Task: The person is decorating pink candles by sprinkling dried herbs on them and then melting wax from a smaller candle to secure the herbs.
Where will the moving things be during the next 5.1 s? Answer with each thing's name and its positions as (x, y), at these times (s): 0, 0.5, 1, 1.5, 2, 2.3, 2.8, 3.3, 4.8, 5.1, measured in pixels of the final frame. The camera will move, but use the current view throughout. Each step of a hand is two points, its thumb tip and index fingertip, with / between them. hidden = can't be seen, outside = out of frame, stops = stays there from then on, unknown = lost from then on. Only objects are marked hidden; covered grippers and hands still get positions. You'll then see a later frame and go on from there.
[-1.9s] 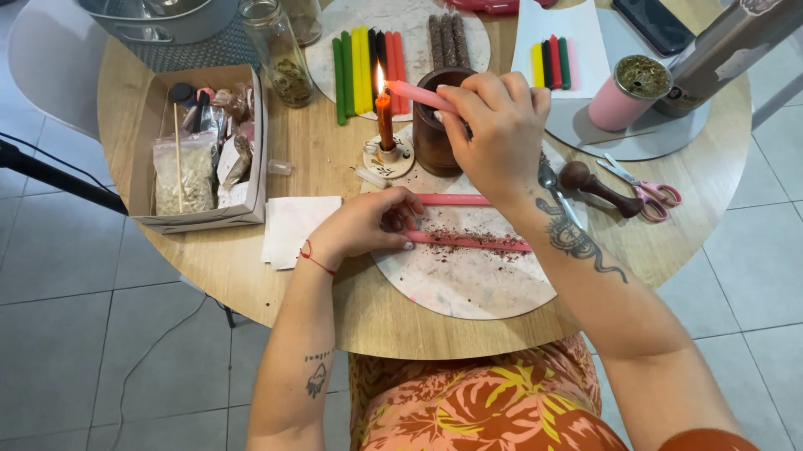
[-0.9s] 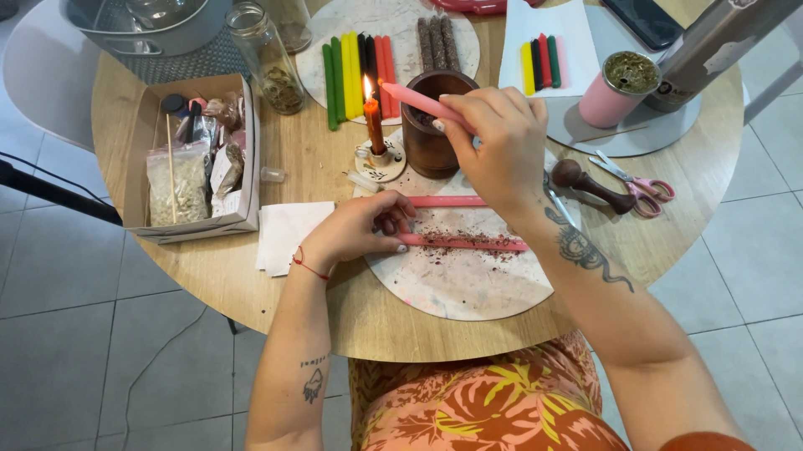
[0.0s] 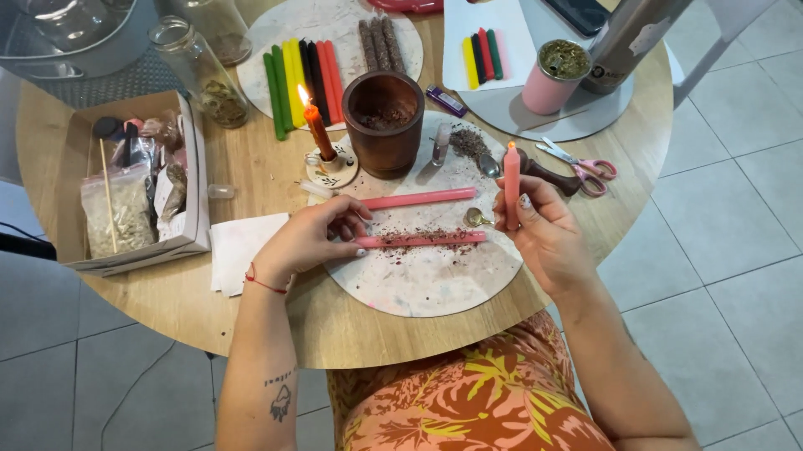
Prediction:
small pink candle: (512, 188) (530, 190) (529, 195) (522, 195) (521, 195) stops
right hand: (521, 198)/(506, 181) (522, 210)/(529, 189) (517, 207)/(530, 190) (505, 210)/(524, 194) (503, 209)/(523, 195) stops

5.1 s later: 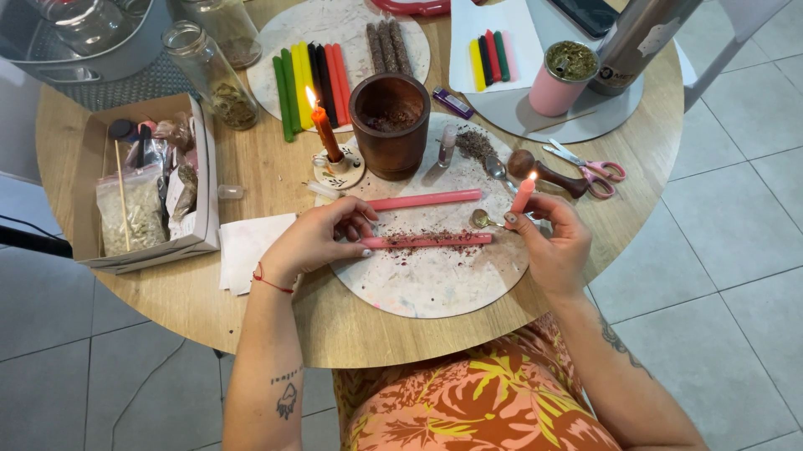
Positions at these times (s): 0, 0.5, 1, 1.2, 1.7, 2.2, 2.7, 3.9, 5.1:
small pink candle: (521, 200) (521, 202) (532, 208) (533, 219) (519, 222) stops
right hand: (504, 214)/(522, 198) (505, 216)/(523, 198) (520, 221)/(540, 203) (527, 225)/(538, 210) (529, 223)/(528, 214) (531, 220)/(528, 215) (534, 219)/(528, 221) (529, 222)/(523, 220) (533, 215)/(522, 219)

